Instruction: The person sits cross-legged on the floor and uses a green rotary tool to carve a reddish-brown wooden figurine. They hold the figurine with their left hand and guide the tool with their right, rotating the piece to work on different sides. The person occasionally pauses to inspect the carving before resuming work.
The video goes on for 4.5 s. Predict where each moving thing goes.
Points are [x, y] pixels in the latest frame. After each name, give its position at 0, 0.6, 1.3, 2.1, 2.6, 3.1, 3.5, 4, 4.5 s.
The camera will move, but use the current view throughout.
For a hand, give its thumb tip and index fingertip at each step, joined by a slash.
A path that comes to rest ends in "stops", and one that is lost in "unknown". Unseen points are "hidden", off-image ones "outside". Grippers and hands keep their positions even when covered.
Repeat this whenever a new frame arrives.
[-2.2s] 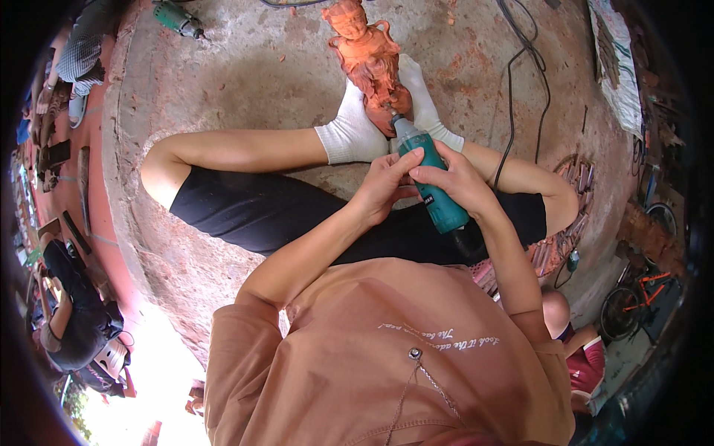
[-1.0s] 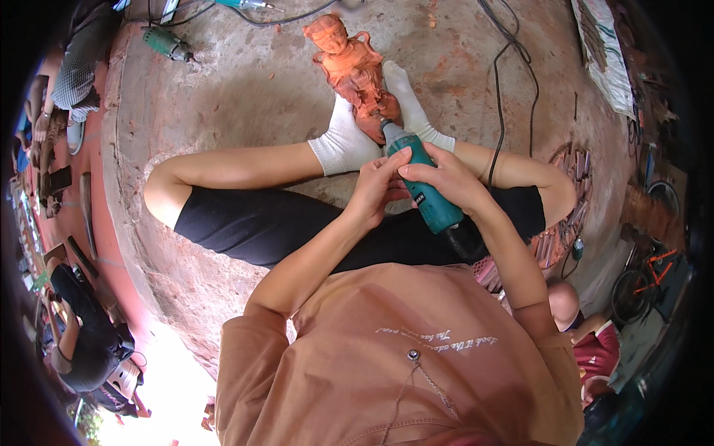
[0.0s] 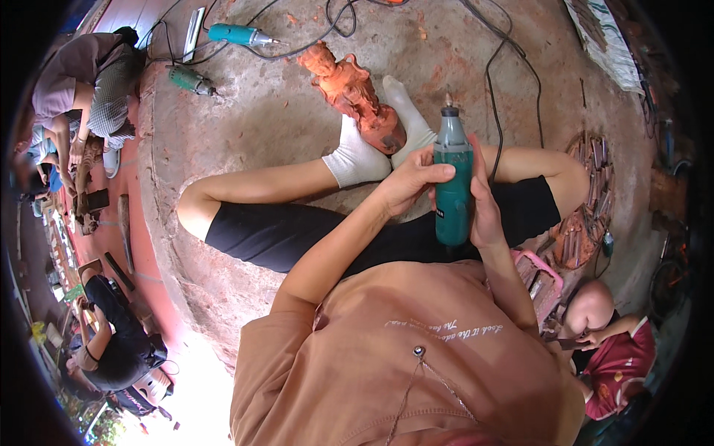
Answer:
green rotary tool: [452, 182] [446, 181] [436, 162] [460, 159] [480, 164] [573, 65] [541, 77] [516, 104] [511, 105]
left hand: [454, 168]/[460, 160] [434, 154]/[445, 148] [415, 117]/[442, 123] [457, 101]/[471, 120] [497, 146]/[480, 114] [251, 200]/[222, 189] [312, 246]/[299, 216] [271, 175]/[256, 159] [341, 132]/[329, 112]
right hand: [477, 177]/[469, 140] [447, 201]/[455, 143] [458, 203]/[453, 152] [455, 219]/[478, 171] [484, 170]/[478, 137] [576, 61]/[571, 46] [529, 77]/[533, 71] [509, 108]/[516, 103] [508, 105]/[511, 106]

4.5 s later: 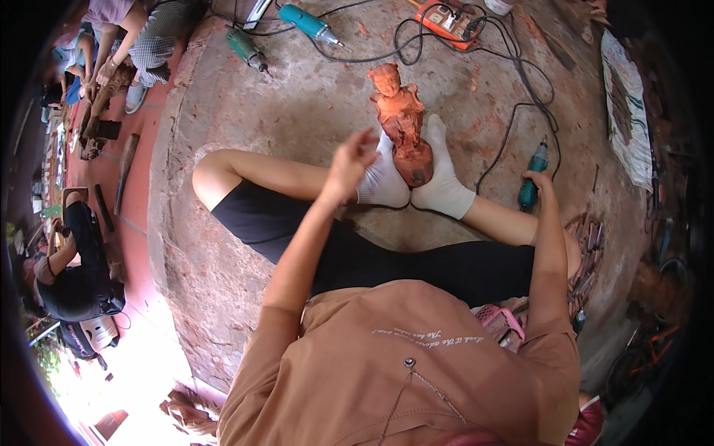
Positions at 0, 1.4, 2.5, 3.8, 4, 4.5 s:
reddish-brown wooden figurine: [402, 123] [376, 132] [367, 139] [373, 137] [373, 137] [369, 145]
left hand: [380, 150]/[374, 128] [339, 99]/[331, 95] [310, 92]/[325, 91] [324, 101]/[325, 101] [323, 103]/[325, 100] [281, 93]/[329, 88]
right hand: [529, 175]/[531, 176] [442, 133]/[434, 128] [435, 143]/[415, 140] [442, 135]/[424, 130] [426, 143]/[422, 130] [454, 132]/[430, 132]

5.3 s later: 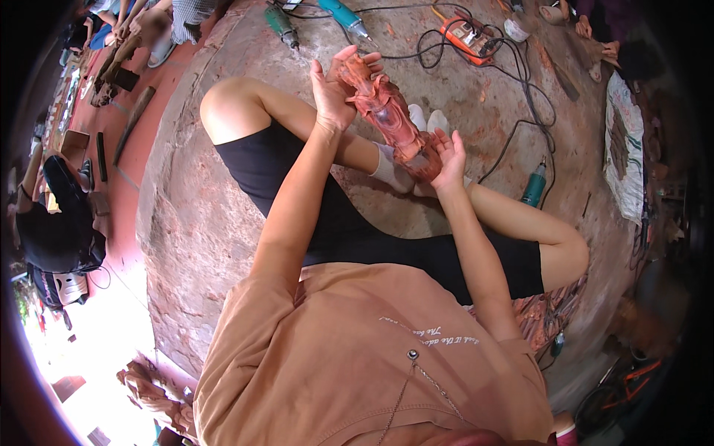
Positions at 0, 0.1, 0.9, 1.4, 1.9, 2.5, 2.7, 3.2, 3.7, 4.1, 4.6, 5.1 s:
reddish-brown wooden figurine: [389, 118] [391, 117] [374, 121] [374, 129] [411, 134] [435, 135] [436, 136] [441, 141] [433, 136] stops
left hand: [310, 59]/[355, 47] [312, 58]/[357, 45] [325, 57]/[349, 64] [331, 56]/[360, 66] [378, 70]/[397, 69] [399, 67]/[424, 62] [403, 72]/[425, 63] [424, 99]/[432, 65] [444, 150]/[437, 103] [444, 136]/[427, 97] [437, 127]/[426, 95] [431, 126]/[419, 94]
right hand: [457, 131]/[436, 130] [457, 130]/[437, 130] [392, 170]/[398, 139] [376, 189]/[389, 149] [414, 167]/[416, 137] [426, 144]/[433, 109] [435, 147]/[431, 112] [445, 161]/[429, 118] [430, 150]/[432, 107] [417, 131]/[437, 103] [428, 133]/[428, 107] [439, 130]/[432, 110]

